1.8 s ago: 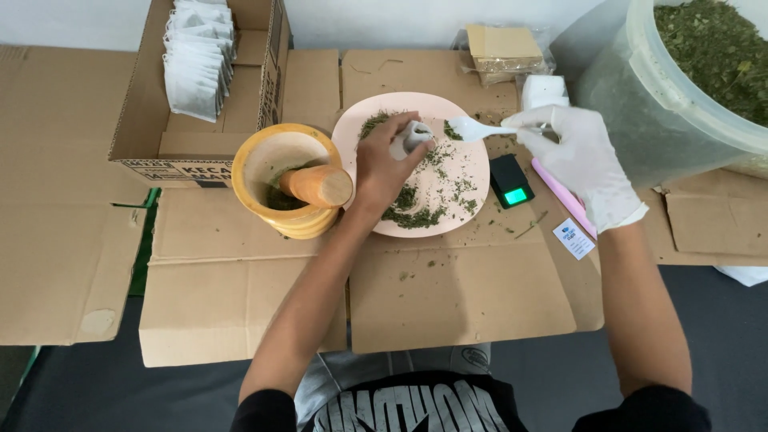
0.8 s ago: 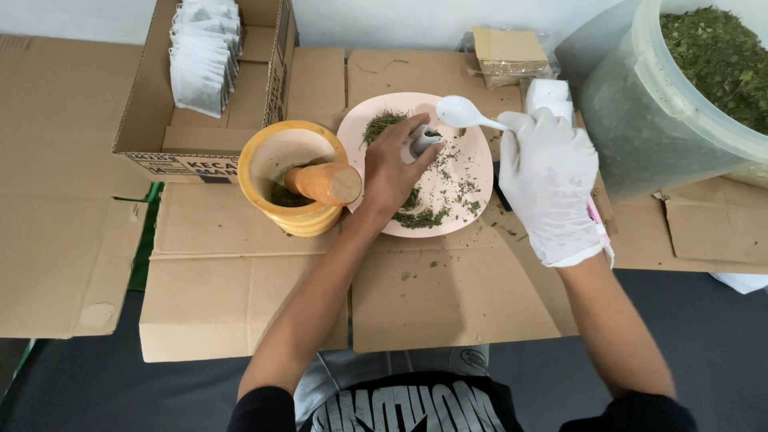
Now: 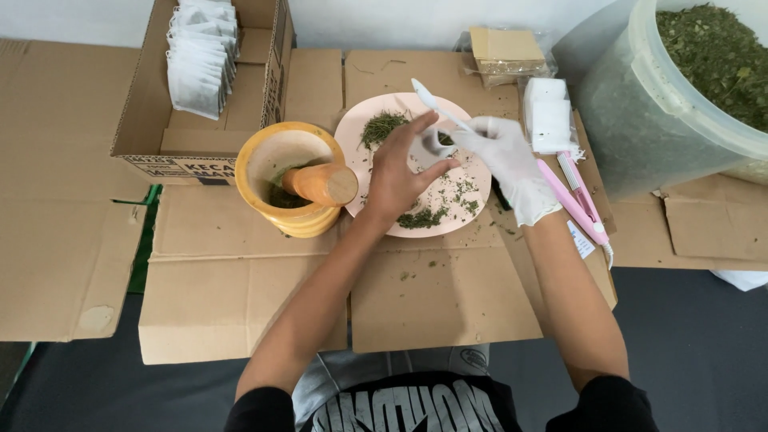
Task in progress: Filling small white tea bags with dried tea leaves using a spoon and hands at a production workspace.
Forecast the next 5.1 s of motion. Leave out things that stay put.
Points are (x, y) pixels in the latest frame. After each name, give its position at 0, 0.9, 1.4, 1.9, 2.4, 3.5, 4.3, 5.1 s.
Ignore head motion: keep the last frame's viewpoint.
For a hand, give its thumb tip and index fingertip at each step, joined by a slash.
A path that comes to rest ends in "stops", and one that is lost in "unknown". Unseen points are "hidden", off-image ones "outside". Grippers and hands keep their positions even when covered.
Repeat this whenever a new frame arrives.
white plastic spoon: (439, 108) (466, 96) (471, 103) (460, 110) (446, 159) (442, 199) (436, 177) (423, 196)
small white tea bag: (437, 142) (438, 135) (440, 129) (432, 131) (400, 114) (388, 107) stops
left hand: (456, 164)/(434, 111) (415, 127)/(428, 123) (431, 128)/(399, 81) (446, 153)/(412, 102) (413, 128)/(383, 88) (402, 115)/(366, 82) stops
right hand: (453, 134)/(450, 132) (458, 116)/(463, 122) (461, 122)/(466, 124) (440, 131)/(442, 132) (465, 163)/(464, 167) (457, 197)/(449, 188) (469, 174)/(448, 171) (451, 199)/(435, 192)

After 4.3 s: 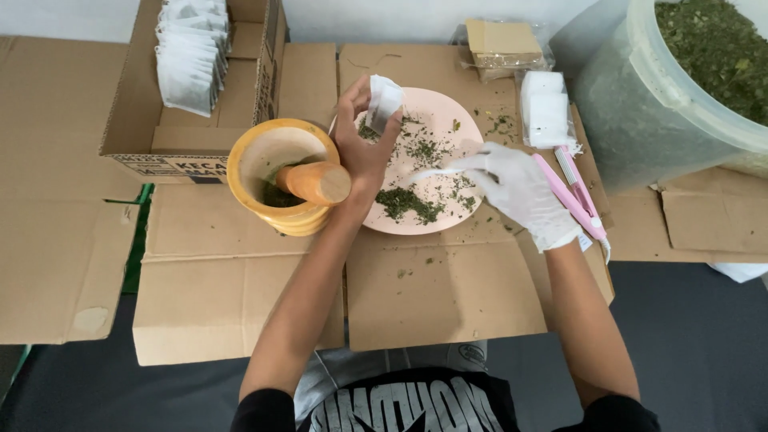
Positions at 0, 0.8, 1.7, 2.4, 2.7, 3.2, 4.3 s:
white plastic spoon: (433, 173) (420, 193) (495, 113) (482, 105) (422, 188) (411, 163) (425, 186)
small white tea bag: (383, 102) (383, 103) (430, 133) (417, 125) (387, 106) stops
left hand: (398, 109)/(361, 78) (395, 109)/(361, 80) (440, 153)/(429, 107) (429, 138)/(406, 97) (402, 114)/(365, 78) stops
right hand: (466, 170)/(444, 166) (448, 195)/(432, 188) (536, 107)/(517, 106) (518, 111)/(507, 101) (446, 192)/(442, 194) (424, 156)/(408, 156) (444, 173)/(431, 172)

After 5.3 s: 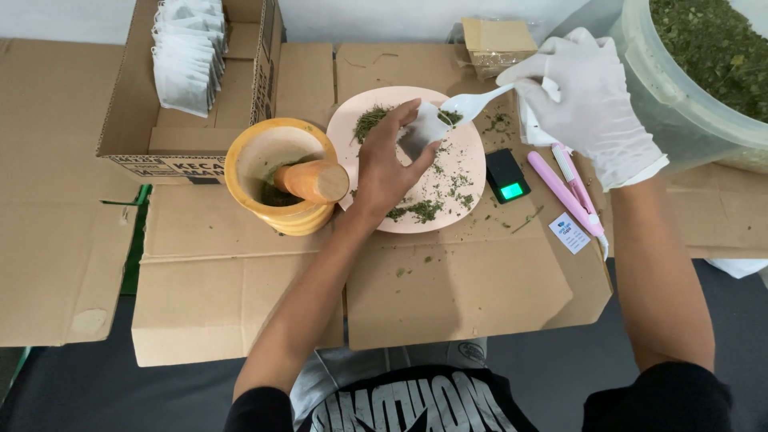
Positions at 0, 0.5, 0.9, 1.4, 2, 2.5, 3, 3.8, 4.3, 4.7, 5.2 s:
white plastic spoon: (485, 98) (468, 101) (437, 165) (437, 181) stops
small white tea bag: (424, 130) (415, 127) (407, 121) (430, 125) (443, 127) (452, 133) (441, 152) (517, 146) (503, 152) stops
left hand: (436, 145)/(417, 102) (430, 138)/(407, 99) (427, 133)/(394, 89) (457, 152)/(426, 102) (448, 143)/(449, 133) (445, 142)/(447, 137) (438, 143)/(441, 143) (442, 133)/(450, 131) (437, 131)/(450, 133) (430, 127)/(444, 131) (423, 123)/(437, 130)
right hand: (518, 79)/(502, 81) (492, 88)/(496, 99) (443, 156)/(448, 150) (452, 126)/(452, 130) (462, 126)/(458, 124) (455, 128)/(459, 126) (447, 133)/(449, 138) (525, 130)/(522, 124) (501, 133)/(504, 116) (565, 120)/(562, 110) (579, 122)/(574, 115)

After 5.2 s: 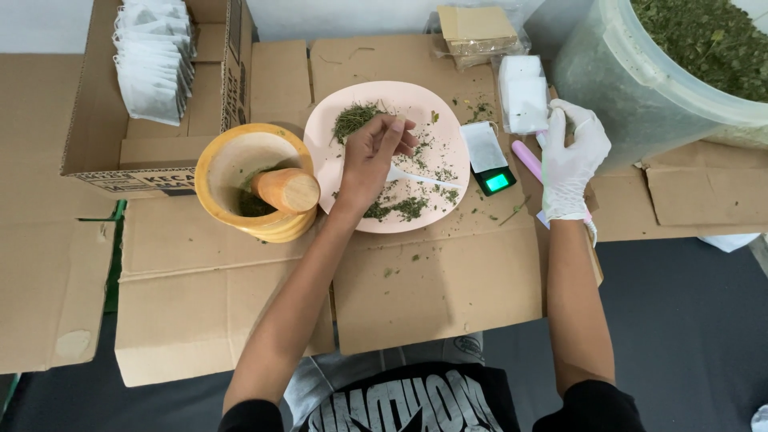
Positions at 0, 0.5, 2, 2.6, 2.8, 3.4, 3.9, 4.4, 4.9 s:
small white tea bag: (484, 146) (484, 146) (480, 138) (486, 144) (486, 144) (481, 144) (470, 132) (425, 133) (418, 137)
left hand: (399, 121)/(413, 126) (399, 120)/(414, 127) (399, 119)/(414, 126) (397, 117)/(412, 125) (397, 118)/(412, 125) (397, 120)/(413, 126) (423, 136)/(425, 115) (407, 130)/(419, 122) (435, 148)/(425, 126)
right hand: (559, 110)/(553, 103) (517, 127)/(498, 126) (479, 162)/(470, 157) (541, 134)/(529, 120) (535, 132)/(527, 118) (485, 148)/(500, 117) (483, 133)/(493, 107) (435, 136)/(446, 109) (420, 145)/(438, 113)

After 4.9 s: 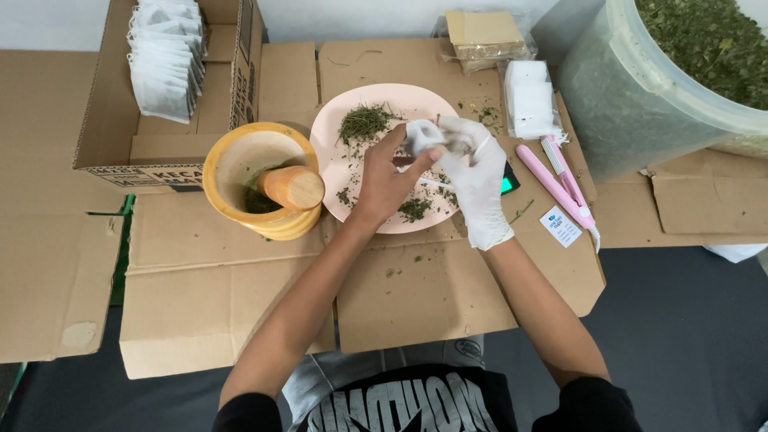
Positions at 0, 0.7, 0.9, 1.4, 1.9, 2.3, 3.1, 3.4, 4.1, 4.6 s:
white plastic spoon: (427, 181) (413, 179) (422, 165) (402, 185) (406, 188) (423, 175) (467, 156) (475, 131) (433, 130) (444, 135)
small white tea bag: (424, 139) (377, 121) (374, 121) (371, 128) (402, 168) (405, 174) (403, 143) (407, 148) (406, 147) (396, 135)
left hand: (440, 151)/(431, 128) (392, 114)/(383, 107) (389, 114)/(374, 111) (382, 114)/(384, 98) (432, 186)/(411, 124) (411, 204)/(415, 150) (424, 159)/(412, 124) (430, 163)/(414, 126) (426, 155)/(409, 128) (418, 142)/(394, 113)
right hand: (426, 147)/(444, 116) (424, 186)/(429, 181) (436, 169)/(443, 163) (413, 174)/(420, 177) (419, 178)/(423, 174) (430, 173)/(432, 171) (483, 149)/(480, 151) (499, 116)/(490, 125) (509, 114)/(482, 140) (456, 141)/(460, 136)

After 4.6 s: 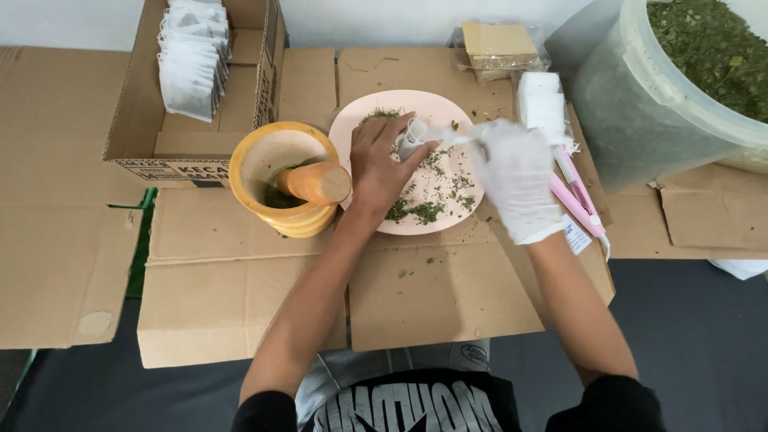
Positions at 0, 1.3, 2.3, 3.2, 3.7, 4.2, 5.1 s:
white plastic spoon: (461, 138) (440, 185) stops
small white tea bag: (413, 138) (452, 139) (509, 147) (503, 160) stops
left hand: (434, 145)/(412, 116) (459, 165)/(454, 158) (446, 147)/(447, 130) (442, 144)/(448, 133) (441, 146)/(449, 134) (457, 232)/(484, 178) (446, 229)/(473, 166)
right hand: (470, 146)/(474, 141) (470, 148)/(468, 141) (527, 153)/(527, 142) (557, 153)/(554, 143) (553, 146)/(552, 137) (540, 151)/(537, 140) (508, 150)/(517, 130)

